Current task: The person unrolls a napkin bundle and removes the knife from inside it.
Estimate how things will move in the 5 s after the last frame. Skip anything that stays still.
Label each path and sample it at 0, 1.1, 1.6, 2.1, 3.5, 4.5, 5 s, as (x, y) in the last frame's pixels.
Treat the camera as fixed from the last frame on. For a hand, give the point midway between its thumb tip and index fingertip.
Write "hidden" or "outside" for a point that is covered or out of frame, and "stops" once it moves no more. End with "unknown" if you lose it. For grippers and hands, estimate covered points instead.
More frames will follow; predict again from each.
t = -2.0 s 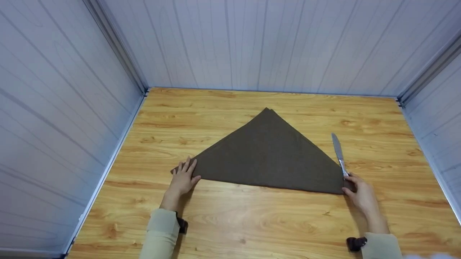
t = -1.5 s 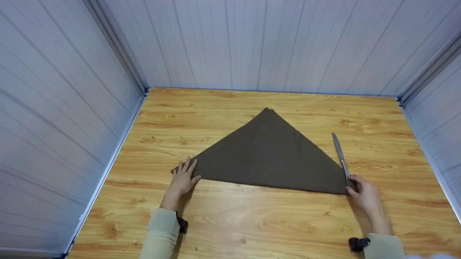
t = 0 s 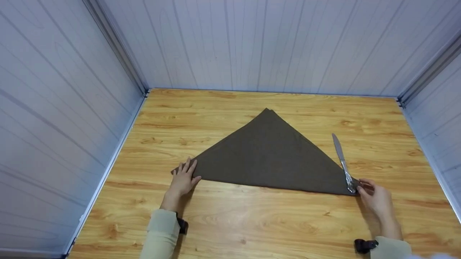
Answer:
right hand: (357, 182) (356, 179) (352, 181) (354, 183) (358, 176) (350, 165) (346, 162)

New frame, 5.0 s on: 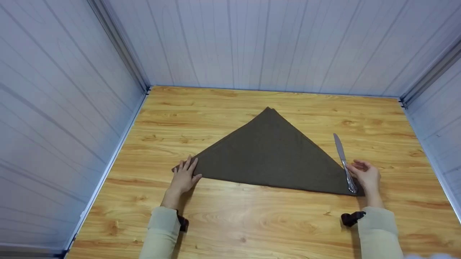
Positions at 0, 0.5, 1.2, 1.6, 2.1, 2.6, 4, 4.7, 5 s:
silver table knife: (344, 163) (344, 163) (344, 162) (343, 162) (344, 162) (345, 162) (344, 148) (340, 142) (338, 141)
right hand: (347, 162) (345, 162) (342, 166) (341, 166) (341, 167) (342, 168) (341, 152) (337, 143) (339, 142)

